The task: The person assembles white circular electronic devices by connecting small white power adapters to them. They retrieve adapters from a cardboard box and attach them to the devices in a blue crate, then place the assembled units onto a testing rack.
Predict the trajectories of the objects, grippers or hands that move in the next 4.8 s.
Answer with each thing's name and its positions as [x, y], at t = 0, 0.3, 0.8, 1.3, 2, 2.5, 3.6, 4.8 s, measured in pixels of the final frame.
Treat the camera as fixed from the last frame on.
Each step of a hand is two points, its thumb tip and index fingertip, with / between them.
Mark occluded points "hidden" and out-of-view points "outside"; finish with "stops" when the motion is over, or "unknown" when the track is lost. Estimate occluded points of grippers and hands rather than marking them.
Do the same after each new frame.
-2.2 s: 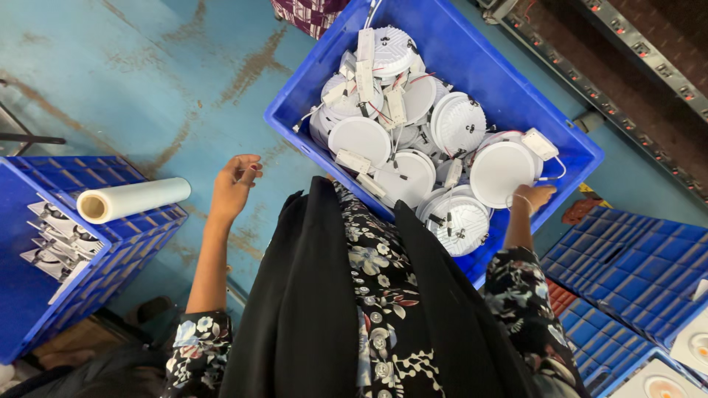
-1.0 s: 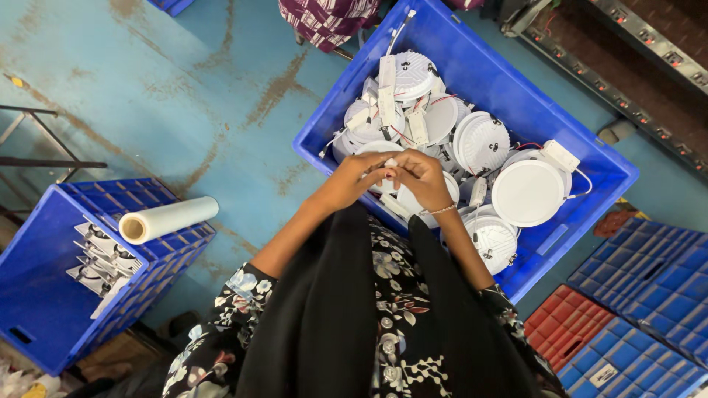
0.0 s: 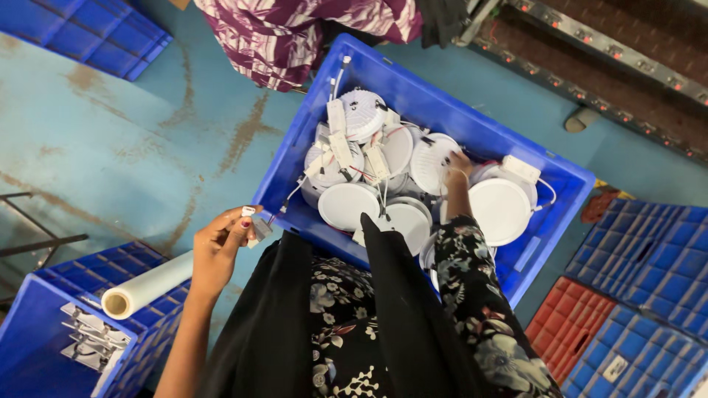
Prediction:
white round LED light: [436, 164] [431, 167] [432, 193] [446, 293] [451, 347] [463, 357] [465, 356] [460, 311]
small white power adapter: [260, 228] [265, 220] [315, 188] [415, 240] [421, 282] [429, 282] [429, 287] hidden
left hand: [248, 219]/[257, 209] [259, 218]/[267, 208] [310, 199]/[317, 186] [399, 258]/[406, 254] [404, 312]/[409, 305] [412, 318]/[417, 315] [414, 326]/[419, 325] [427, 292]/[438, 288]
right hand: [448, 138]/[447, 139] [449, 126]/[452, 140] [467, 161]/[457, 164] [442, 268]/[441, 284] [436, 325]/[443, 342] [447, 330]/[456, 350] [448, 333]/[454, 349] [455, 294]/[449, 300]

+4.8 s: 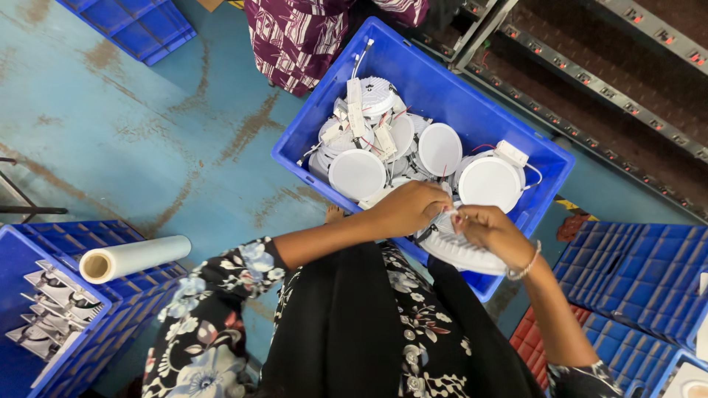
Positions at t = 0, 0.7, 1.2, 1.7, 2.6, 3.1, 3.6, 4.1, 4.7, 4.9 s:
white round LED light: [465, 245] [505, 188] [494, 185] stops
white round LED light: [357, 175] [357, 175] [357, 175] [357, 175] [357, 175] [346, 179] [362, 147] [397, 162] [471, 149] [474, 151]
small white power adapter: hidden [487, 145] [465, 155] [465, 155] [465, 155] [465, 155] [465, 155] hidden hidden hidden
small white power adapter: hidden hidden hidden hidden [340, 149] [296, 151] hidden hidden [358, 139] [371, 136]
left hand: [441, 208]/[451, 205] [247, 193]/[252, 181] [246, 194]/[252, 184] [248, 196]/[253, 189] [342, 155]/[352, 144] [304, 158]/[308, 158] [336, 131]/[344, 134] [377, 163]/[381, 153] [351, 140]/[379, 129] [357, 138]/[381, 135]
right hand: [461, 226]/[456, 233] [513, 161]/[513, 164] [489, 171]/[494, 172] [380, 171]/[389, 170] [373, 154]/[380, 145] [345, 181]/[359, 174] [382, 182]/[374, 148] [443, 130]/[446, 118] [439, 150]/[446, 133] [432, 156]/[439, 139]

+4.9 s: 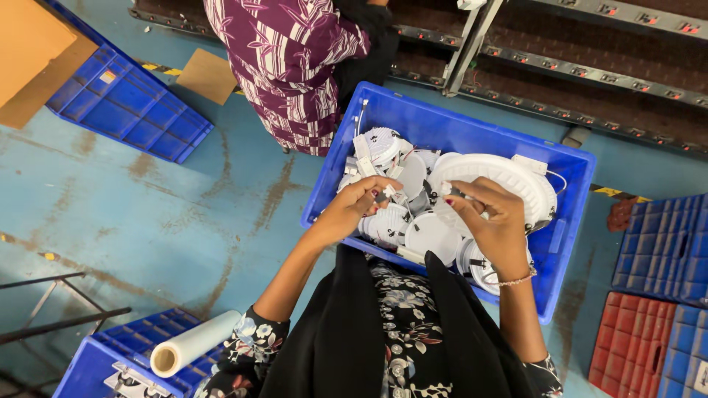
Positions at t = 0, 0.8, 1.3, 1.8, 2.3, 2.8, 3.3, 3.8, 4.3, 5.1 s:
white round LED light: [487, 190] [463, 192] [467, 197] [472, 210] [477, 221] [474, 220] [471, 213] [473, 209] [452, 201] [502, 197]
small white power adapter: [387, 195] [407, 225] [410, 235] [404, 248] [406, 257] [400, 255] [402, 253] [404, 252] [402, 234] [442, 225]
left hand: [375, 199]/[396, 191] [405, 228]/[418, 231] [408, 229]/[407, 242] [410, 241]/[409, 252] [422, 252]/[417, 266] [411, 249]/[409, 264] [413, 244]/[409, 260] [415, 241]/[408, 253] [411, 223]/[408, 227] [414, 186]/[422, 169]
right hand: [448, 202]/[451, 185] [432, 230]/[425, 209] [431, 237]/[426, 221] [439, 247]/[432, 227] [440, 257]/[434, 236] [434, 256]/[431, 237] [435, 253]/[431, 233] [444, 249]/[434, 227] [424, 228]/[422, 209] [490, 230]/[506, 221]

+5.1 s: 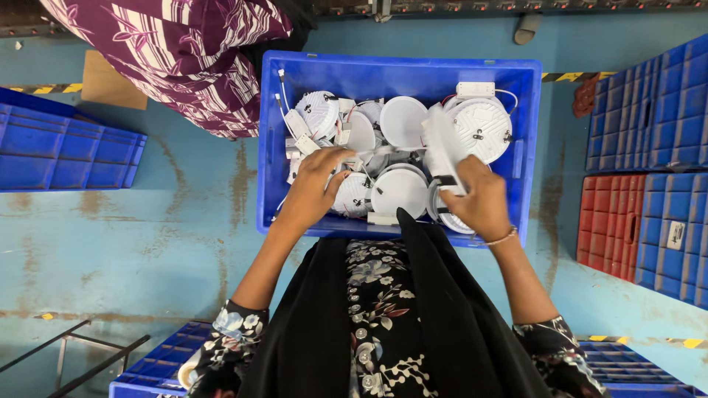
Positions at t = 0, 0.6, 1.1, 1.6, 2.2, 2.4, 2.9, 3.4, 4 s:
white round LED light: [445, 153] [482, 188] stops
small white power adapter: [402, 184] [429, 167] [429, 167] [429, 167] [429, 167] [429, 167] hidden hidden hidden
small white power adapter: hidden hidden hidden hidden [299, 183] [316, 198] [288, 193] [282, 206] [293, 201]
left hand: [348, 174]/[350, 154] [315, 213]/[318, 201] [313, 216]/[310, 198] [287, 274]/[281, 263] [296, 245]/[281, 229] [319, 209]/[307, 181] [293, 197]/[294, 183] [289, 208]/[291, 198] [299, 204]/[301, 198]
right hand: [442, 191]/[454, 178] [460, 203]/[464, 194] [462, 173]/[472, 177] [325, 188]/[311, 165] [288, 184]/[284, 181] [310, 201]/[307, 193] [371, 186]/[373, 156] [376, 191]/[379, 175] [387, 180]/[390, 169]

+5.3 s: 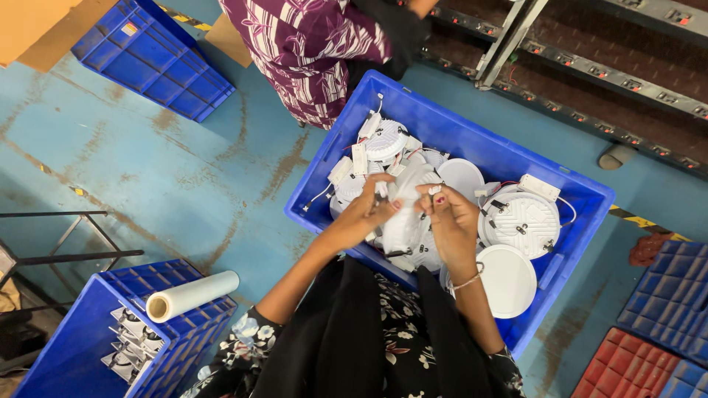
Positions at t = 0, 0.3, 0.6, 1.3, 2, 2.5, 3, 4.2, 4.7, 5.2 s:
white round LED light: [405, 212] [421, 220] [430, 236] [421, 237] [411, 248] [412, 249] [414, 250] [420, 246] [419, 247] [391, 264]
small white power adapter: hidden [341, 248] [356, 238] hidden hidden hidden hidden hidden hidden hidden
left hand: [397, 204]/[391, 183] [386, 198]/[404, 202] [391, 207]/[395, 227] [389, 230]/[391, 238] [384, 241]/[385, 249] [379, 245]/[378, 254] [377, 244]/[378, 253] [376, 243]/[381, 251] [378, 248]/[378, 255] [357, 260]/[365, 259]
right hand: [435, 196]/[418, 189] [433, 203]/[434, 195] [425, 228]/[421, 213] [419, 235]/[412, 223] [409, 247]/[405, 237] [404, 252]/[400, 239] [405, 253]/[400, 240] [406, 251]/[399, 237] [404, 253]/[397, 238] [385, 261]/[378, 248]

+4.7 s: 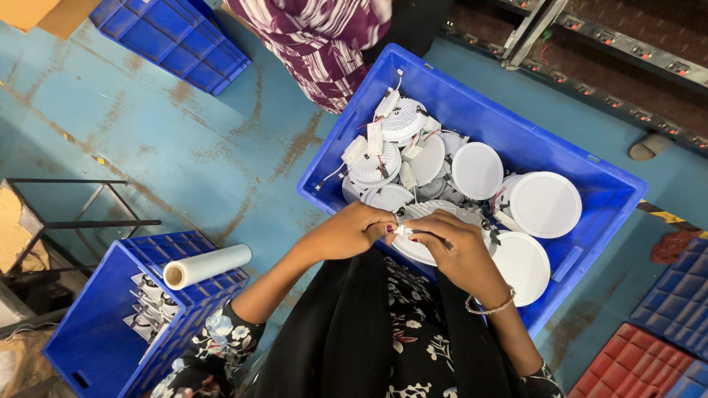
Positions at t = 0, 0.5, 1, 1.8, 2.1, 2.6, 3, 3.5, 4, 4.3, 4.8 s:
white round LED light: [519, 268] [519, 268] [519, 268] [519, 268] [519, 268] [519, 268] [522, 269] [468, 176] [252, 187] [211, 232] [211, 217]
white round LED light: [431, 232] [401, 248] [392, 250] [498, 273] [503, 269] [511, 271] [518, 274] [451, 193] [245, 202] [207, 247] [203, 224]
white round LED light: hidden hidden hidden hidden hidden hidden hidden [493, 272] [494, 268] [497, 268] [515, 218]
small white power adapter: hidden hidden hidden [477, 223] [500, 211] [499, 224] [499, 224] [425, 195] [314, 150] hidden hidden
left hand: [389, 231]/[389, 238] [366, 242]/[375, 242] [355, 238]/[369, 237] [462, 217]/[456, 209] [485, 241]/[470, 236] [508, 255]/[502, 249] [521, 277]/[510, 246] [417, 186]/[421, 179] [213, 244]/[227, 195] [183, 291]/[191, 243] [177, 269]/[187, 231]
right hand: [415, 238]/[409, 222] [395, 244]/[388, 231] [386, 239]/[377, 193] [507, 264]/[522, 242] [515, 258]/[522, 249] [500, 268]/[505, 256] [535, 285]/[534, 282] [516, 266]/[540, 260] [489, 267]/[510, 240] [492, 270]/[489, 250] [536, 213]/[531, 204]

